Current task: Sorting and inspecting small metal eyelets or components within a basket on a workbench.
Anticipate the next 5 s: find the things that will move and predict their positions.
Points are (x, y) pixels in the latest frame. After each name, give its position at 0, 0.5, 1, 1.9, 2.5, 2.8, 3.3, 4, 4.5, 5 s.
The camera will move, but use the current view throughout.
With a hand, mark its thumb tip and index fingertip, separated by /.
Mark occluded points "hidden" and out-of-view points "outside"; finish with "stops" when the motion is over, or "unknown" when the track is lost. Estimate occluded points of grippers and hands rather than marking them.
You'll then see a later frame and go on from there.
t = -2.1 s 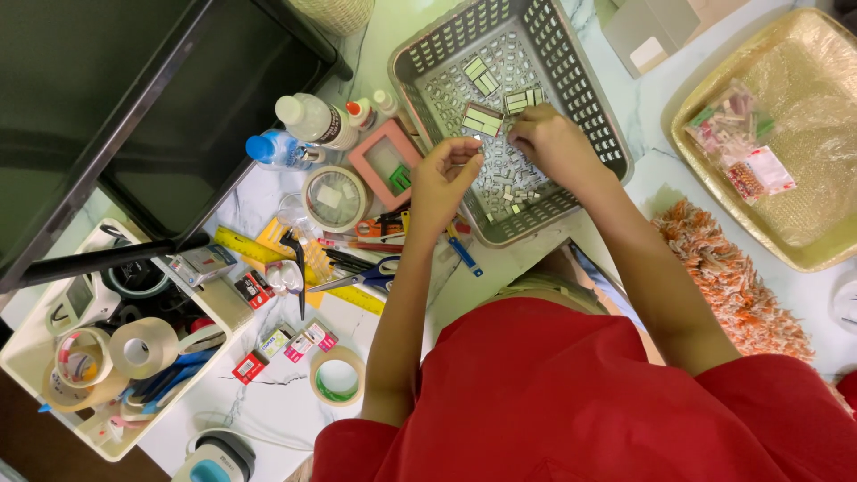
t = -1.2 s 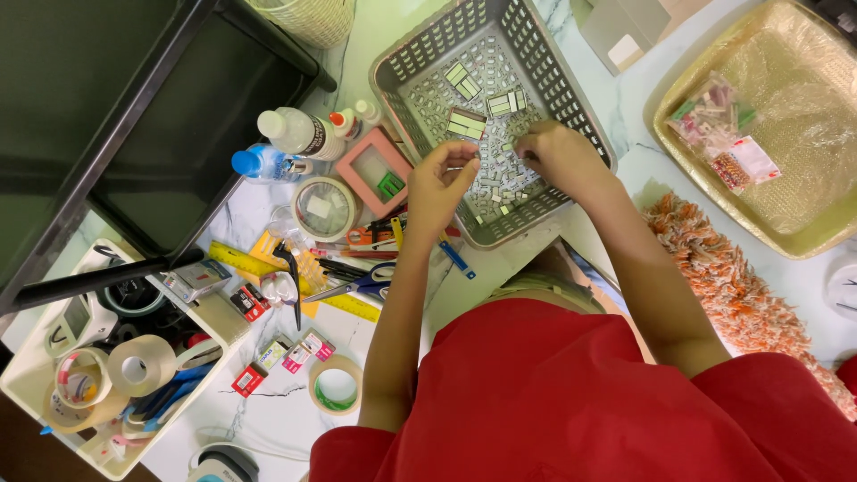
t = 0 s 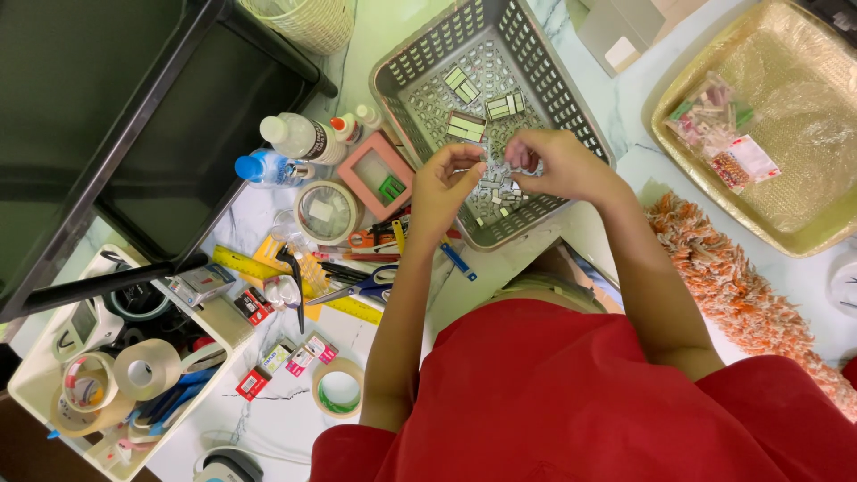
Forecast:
small silver staple strip: (485, 159) (495, 162) (489, 155) (478, 97) (468, 88) stops
left hand: (482, 169)/(479, 153) (487, 170)/(489, 153) (481, 159)/(482, 143) (467, 111)/(458, 91) (461, 99)/(451, 66) stops
right hand: (516, 180)/(515, 163) (499, 172)/(504, 160) (491, 166)/(485, 142) (484, 106)/(479, 87) (478, 97)/(463, 79) (478, 95)/(466, 77) (478, 94)/(466, 77) (479, 94)/(470, 77) (478, 96)/(474, 78) (477, 102)/(477, 80)

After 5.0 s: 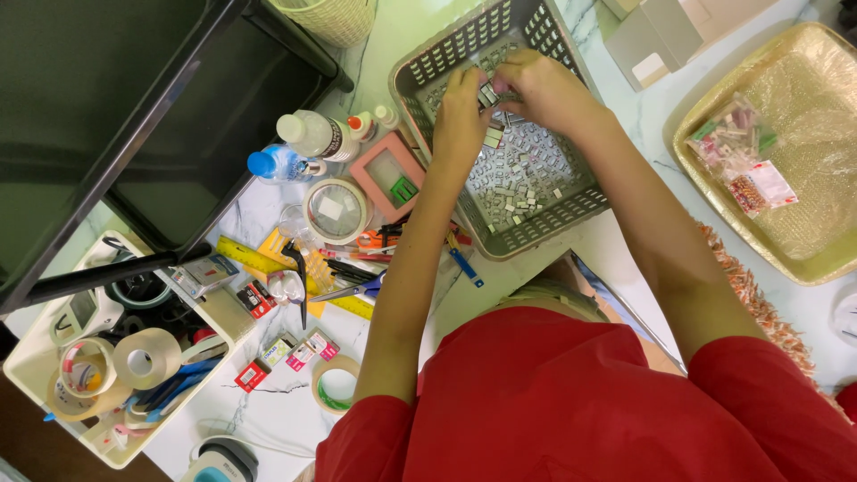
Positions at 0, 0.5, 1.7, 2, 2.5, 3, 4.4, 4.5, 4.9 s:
short silver staple piece: hidden hidden hidden hidden hidden (539, 175) (558, 173) stops
left hand: (490, 109)/(484, 80) (511, 181)/(515, 178) (516, 182)/(520, 169) (515, 183)/(520, 171) (515, 185)/(523, 180) (532, 182)/(531, 169) (554, 180)/(553, 167) (550, 177)/(552, 166) (540, 175)/(543, 164)
right hand: (504, 112)/(506, 90) (547, 205)/(547, 196) (555, 201)/(550, 193) (543, 190)/(541, 189) (547, 204)/(543, 196) (550, 190)/(550, 181) (569, 180)/(565, 167) stops

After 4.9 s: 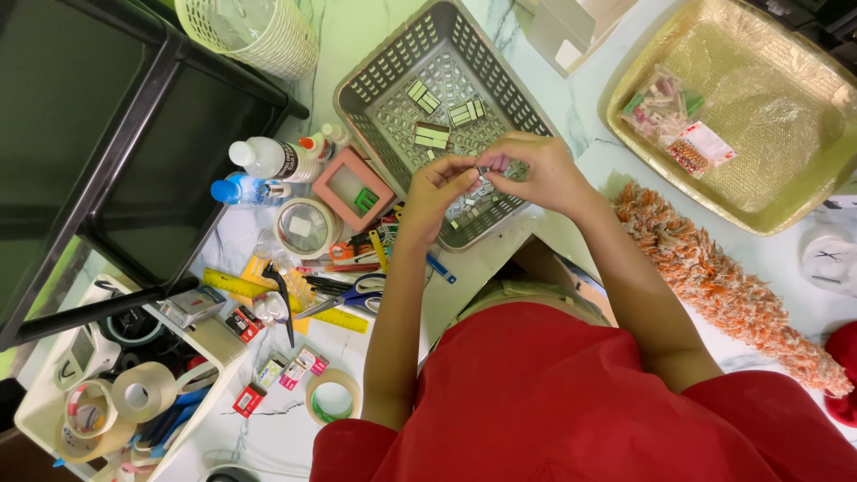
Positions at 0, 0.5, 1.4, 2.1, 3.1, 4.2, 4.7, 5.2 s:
short silver staple piece: (481, 170) (471, 118) (398, 86) (397, 86) hidden hidden hidden hidden
short silver staple piece: hidden (459, 150) (432, 141) (431, 141) (431, 146) (441, 150) (435, 151) (432, 132)
left hand: (472, 174)/(476, 163) (457, 161)/(457, 148) (433, 152)/(428, 139) (431, 152)/(428, 137) (423, 153)/(421, 139) (440, 163)/(434, 147) (435, 162)/(430, 148) (429, 141)/(424, 128)
right hand: (490, 177)/(484, 162) (478, 126)/(476, 113) (407, 89)/(402, 79) (403, 98)/(404, 80) (456, 165)/(450, 157) (453, 156)/(448, 140) (451, 164)/(440, 145) (447, 146)/(437, 129)

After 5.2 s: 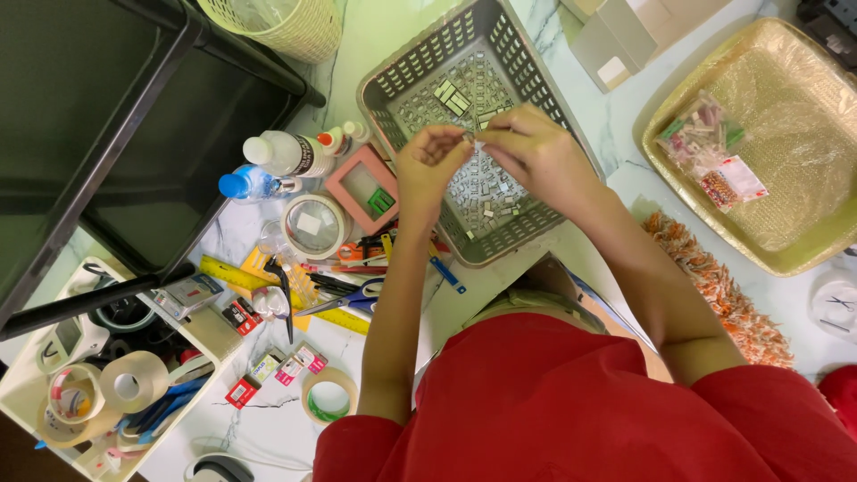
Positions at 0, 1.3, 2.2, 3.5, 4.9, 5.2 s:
short silver staple piece: (471, 138) (439, 67) (438, 75) hidden hidden hidden
left hand: (465, 145)/(460, 131) (440, 94)/(429, 64) (437, 92)/(430, 67) (448, 124)/(448, 117) (488, 173)/(487, 154) (493, 170)/(491, 148)
right hand: (488, 155)/(481, 136) (449, 70)/(452, 68) (445, 77)/(452, 70) (473, 131)/(467, 125) (505, 171)/(502, 162) (507, 161)/(504, 151)

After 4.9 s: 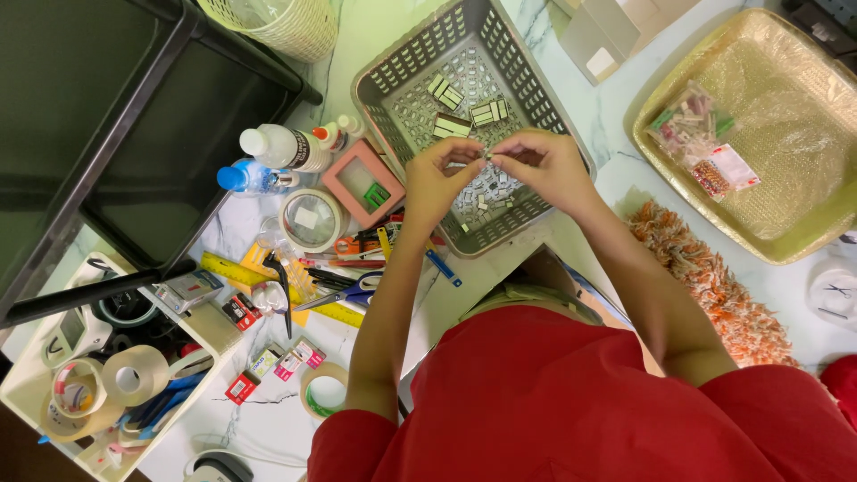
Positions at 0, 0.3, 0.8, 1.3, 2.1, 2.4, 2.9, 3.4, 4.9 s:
tiny metal staple segment: (486, 155) (488, 148) (490, 149) (492, 153) (511, 150) (511, 147) (510, 146) (515, 145) (510, 107)
left hand: (481, 166)/(480, 147) (486, 162)/(484, 140) (485, 160)/(481, 145) (488, 164)/(483, 146) (483, 110)/(486, 101) (484, 106)/(486, 99) (492, 97)/(506, 89) (503, 89)/(515, 91) (497, 96)/(511, 92)
right hand: (498, 163)/(495, 154) (500, 153)/(496, 143) (500, 149)/(492, 141) (500, 155)/(499, 151) (520, 158)/(520, 148) (517, 156)/(516, 146) (517, 155)/(515, 146) (518, 155)/(516, 145) (512, 126)/(518, 115)

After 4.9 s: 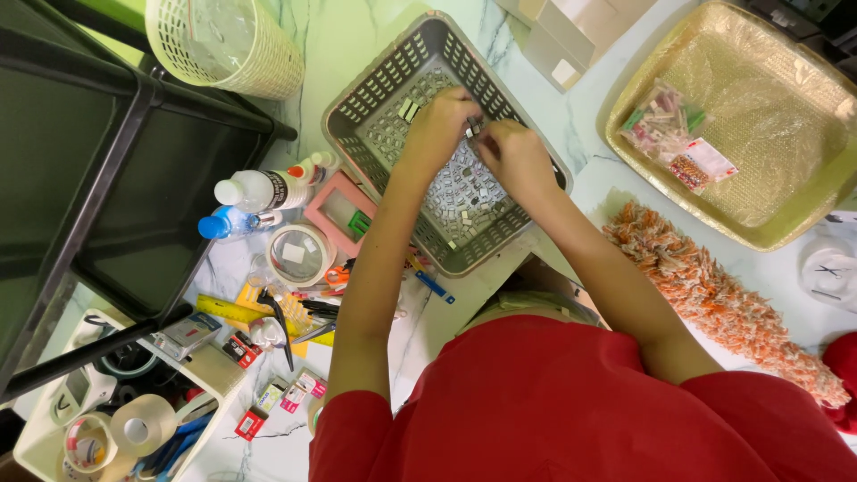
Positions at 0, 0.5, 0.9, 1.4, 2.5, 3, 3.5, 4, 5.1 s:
left hand: (464, 121)/(477, 116) (469, 114)/(475, 115) (468, 117)/(475, 116) (465, 118)/(476, 112) (470, 115)/(471, 107) (473, 143)/(474, 142) (464, 123)/(473, 110) (471, 144)/(470, 133) (472, 138)/(470, 136)
right hand: (481, 149)/(485, 138) (475, 132)/(486, 124) (475, 131)/(486, 125) (473, 134)/(487, 127) (480, 139)/(487, 128) (487, 154)/(493, 142) (475, 137)/(484, 133) (485, 138)/(479, 144) (483, 148)/(483, 133)

